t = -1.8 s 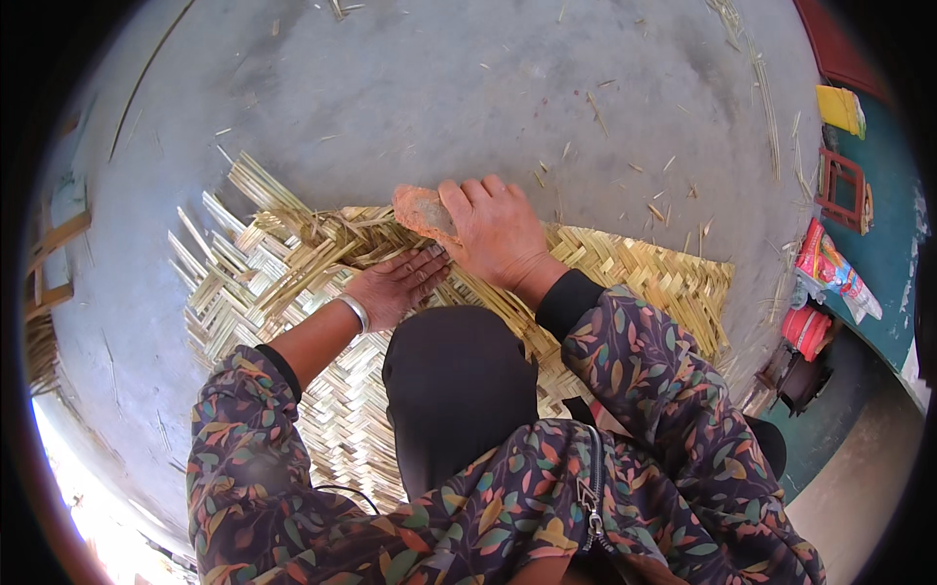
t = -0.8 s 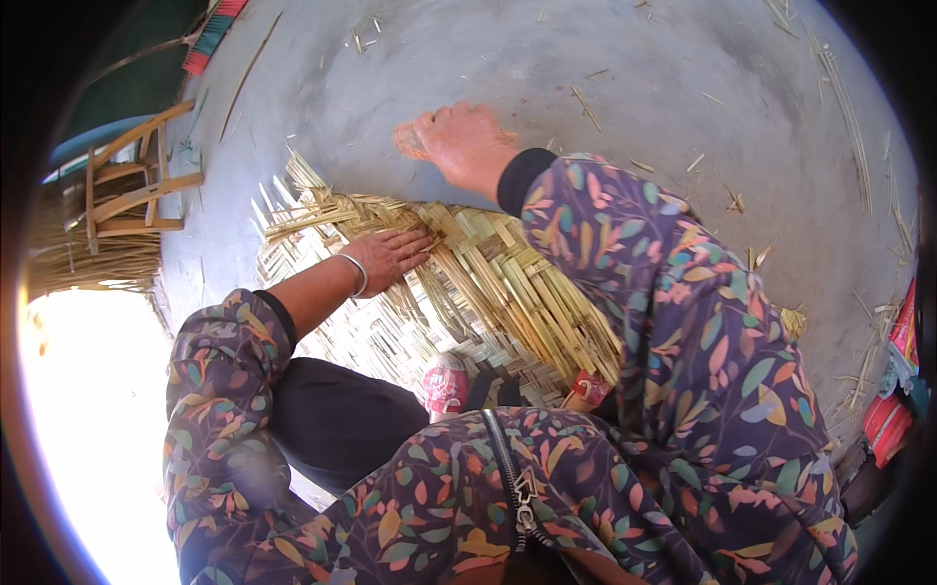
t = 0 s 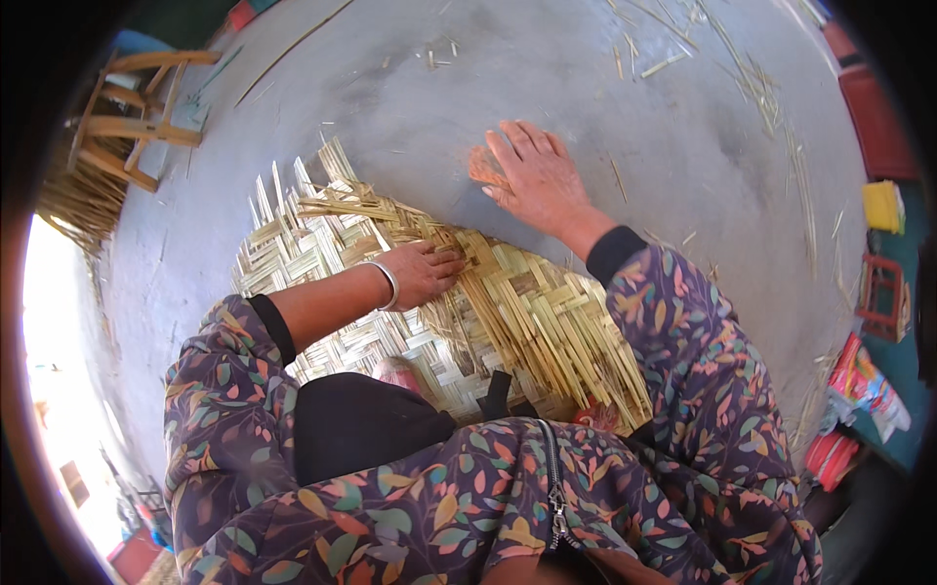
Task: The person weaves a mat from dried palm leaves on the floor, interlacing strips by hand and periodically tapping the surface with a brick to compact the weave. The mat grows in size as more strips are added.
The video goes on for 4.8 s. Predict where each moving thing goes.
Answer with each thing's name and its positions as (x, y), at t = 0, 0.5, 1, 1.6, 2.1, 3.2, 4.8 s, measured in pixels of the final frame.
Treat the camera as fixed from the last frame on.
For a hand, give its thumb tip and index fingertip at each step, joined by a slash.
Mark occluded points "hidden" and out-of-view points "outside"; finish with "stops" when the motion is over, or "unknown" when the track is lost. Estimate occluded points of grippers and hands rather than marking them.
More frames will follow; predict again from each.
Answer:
woven palm-leaf mat: (417, 329) (329, 312) (342, 314) (344, 309) (345, 312) stops
left hand: (429, 293)/(453, 275) (296, 299)/(307, 282) (282, 236)/(273, 214) (288, 228)/(264, 205) (290, 225)/(274, 204) (243, 239)/(241, 236) (291, 223)/(285, 202)
right hand: (492, 185)/(492, 137) (255, 185)/(260, 211) (267, 170)/(259, 192) (268, 169)/(263, 190) (273, 168)/(266, 189) (288, 200)/(293, 207) (280, 192)/(288, 198)

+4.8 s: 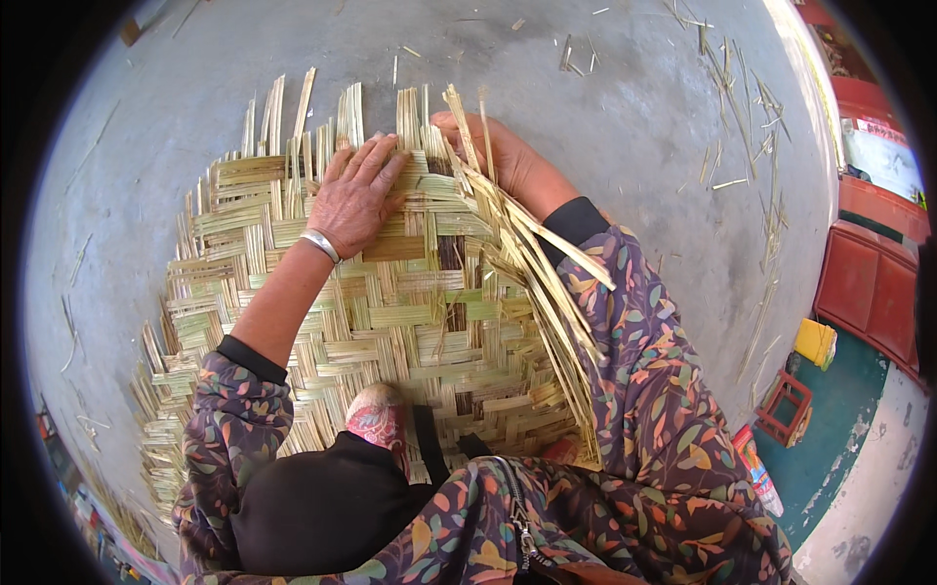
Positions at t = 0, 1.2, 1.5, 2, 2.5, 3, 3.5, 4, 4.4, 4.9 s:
left hand: (395, 194)/(405, 150) (403, 192)/(410, 156) (397, 195)/(397, 160) (330, 175)/(332, 131) (388, 162)/(371, 119) (394, 189)/(381, 146) (429, 188)/(408, 141) (451, 218)/(425, 168) unknown
right hand: (427, 134)/(423, 150) (422, 79)/(384, 113) (354, 140)/(373, 115) (359, 163)/(376, 117) (380, 159)/(379, 121) (437, 227)/(453, 184) (442, 252)/(465, 194) (498, 345)/(518, 283) (506, 369)/(519, 313) (647, 332)/(688, 276)

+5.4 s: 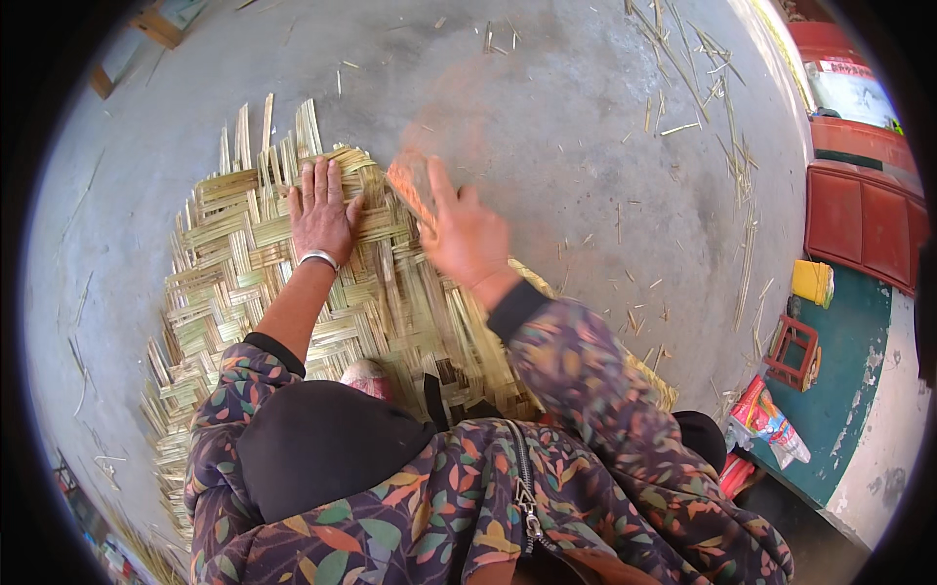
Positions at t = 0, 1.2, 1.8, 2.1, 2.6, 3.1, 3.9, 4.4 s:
orange-red brick: (420, 193) (356, 163) (363, 200) (386, 139) (410, 188) (412, 213) (510, 180) (510, 180)
left hand: (355, 195)/(330, 161) (300, 204)/(277, 175) (289, 219)/(274, 187) (295, 221)/(279, 191) (308, 229)/(295, 198) (310, 220)/(296, 190) (261, 208)/(252, 181) (254, 218)/(245, 191)
right hand: (426, 217)/(446, 140) (293, 193)/(284, 115) (310, 242)/(293, 171) (316, 223)/(315, 130) (371, 251)/(379, 180) (392, 280)/(388, 217) (295, 203)/(300, 154) (239, 198)/(252, 178)

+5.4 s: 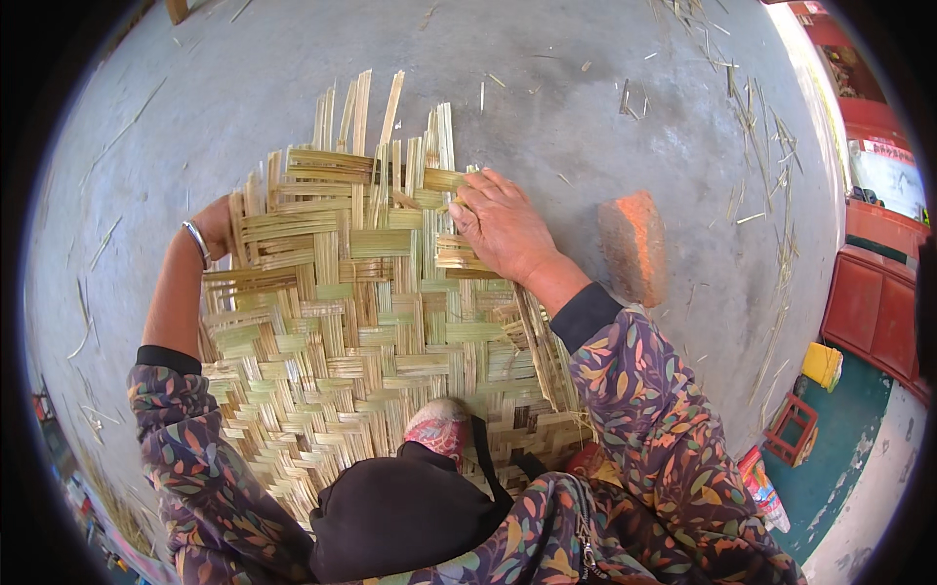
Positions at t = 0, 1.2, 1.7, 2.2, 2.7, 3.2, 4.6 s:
orange-red brick: (631, 249) (631, 249) (631, 249) (631, 249) (631, 249) (631, 249) (443, 146)
woven palm-leaf mat: (395, 329) (413, 317) (425, 317) (443, 352) (461, 351) (469, 362) (469, 362)
left hand: (261, 201)/(272, 211) (436, 106)/(463, 140) (495, 107)/(504, 136) (580, 170)/(557, 141) (583, 225)/(586, 174) (572, 224)/(554, 176) (518, 264)/(522, 225)
right hand: (454, 212)/(463, 193) (470, 201)/(484, 166) (484, 204)/(499, 167) (544, 201)/(537, 169) (536, 332)/(521, 320) (654, 233)/(681, 198) (459, 145)/(400, 107)

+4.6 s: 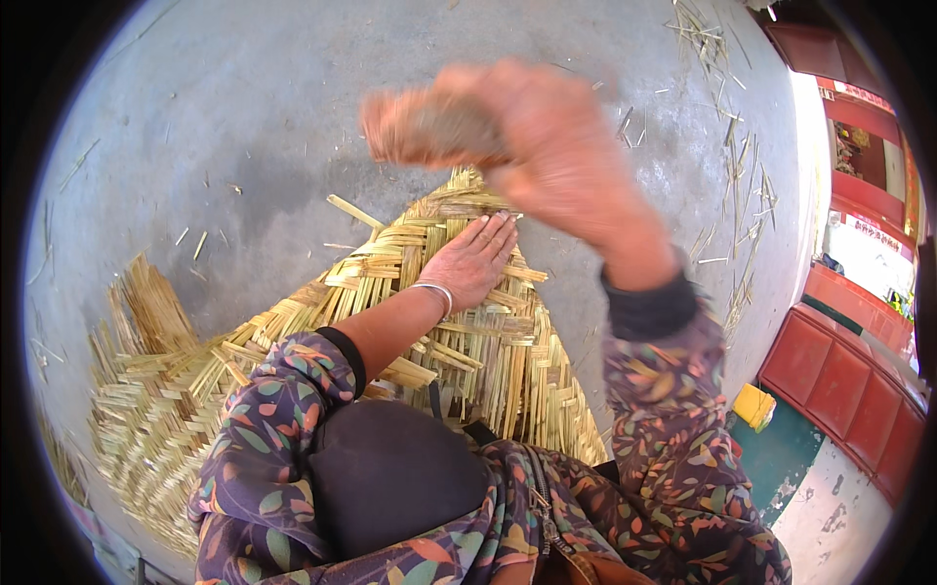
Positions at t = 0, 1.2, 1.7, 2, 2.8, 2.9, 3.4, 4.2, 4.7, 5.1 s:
orange-red brick: (447, 132) (433, 176) (571, 178) (607, 235) (612, 252) stops
woven palm-leaf mat: (417, 344) (417, 344) (417, 344) (417, 344) (412, 339) (411, 338) (410, 336) (402, 332) stops
left hand: (498, 270)/(509, 233) (501, 288)/(509, 258) (527, 298)/(542, 260) (559, 316)/(587, 268) (591, 312)/(603, 277) (589, 311)/(600, 277) (574, 308)/(581, 273) (557, 287)/(559, 262) (559, 288)/(554, 259) (558, 295)/(554, 265)
right hand: (490, 158)/(445, 104) (482, 202)/(444, 164) (592, 242)/(619, 199) (630, 302)/(662, 272) (557, 381)/(583, 317) (554, 383)/(577, 320) (537, 347)/(555, 311) (544, 324)/(541, 312) (564, 317)/(560, 305) (550, 323)/(547, 303)

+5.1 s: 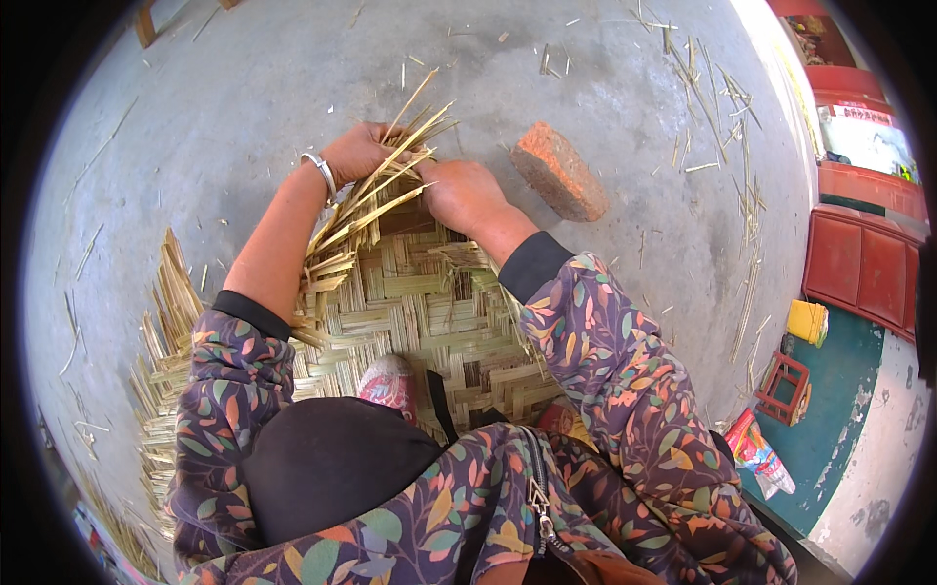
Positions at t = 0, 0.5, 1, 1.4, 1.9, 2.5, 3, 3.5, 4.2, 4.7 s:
left hand: (416, 156)/(419, 144) (409, 146)/(413, 137) (424, 138)/(422, 143) (421, 135)/(423, 136) (419, 139)/(419, 139) (421, 147)/(420, 140) (428, 162)/(428, 152) (432, 163)/(434, 150) (427, 184)/(427, 157) (419, 174)/(415, 152)
right hand: (428, 189)/(424, 176) (443, 173)/(440, 160) (448, 187)/(426, 153) (452, 180)/(427, 145) (437, 192)/(426, 171) (441, 194)/(432, 150) (445, 199)/(436, 173) (448, 188)/(448, 170) (445, 194)/(450, 175) (433, 187)/(434, 175)

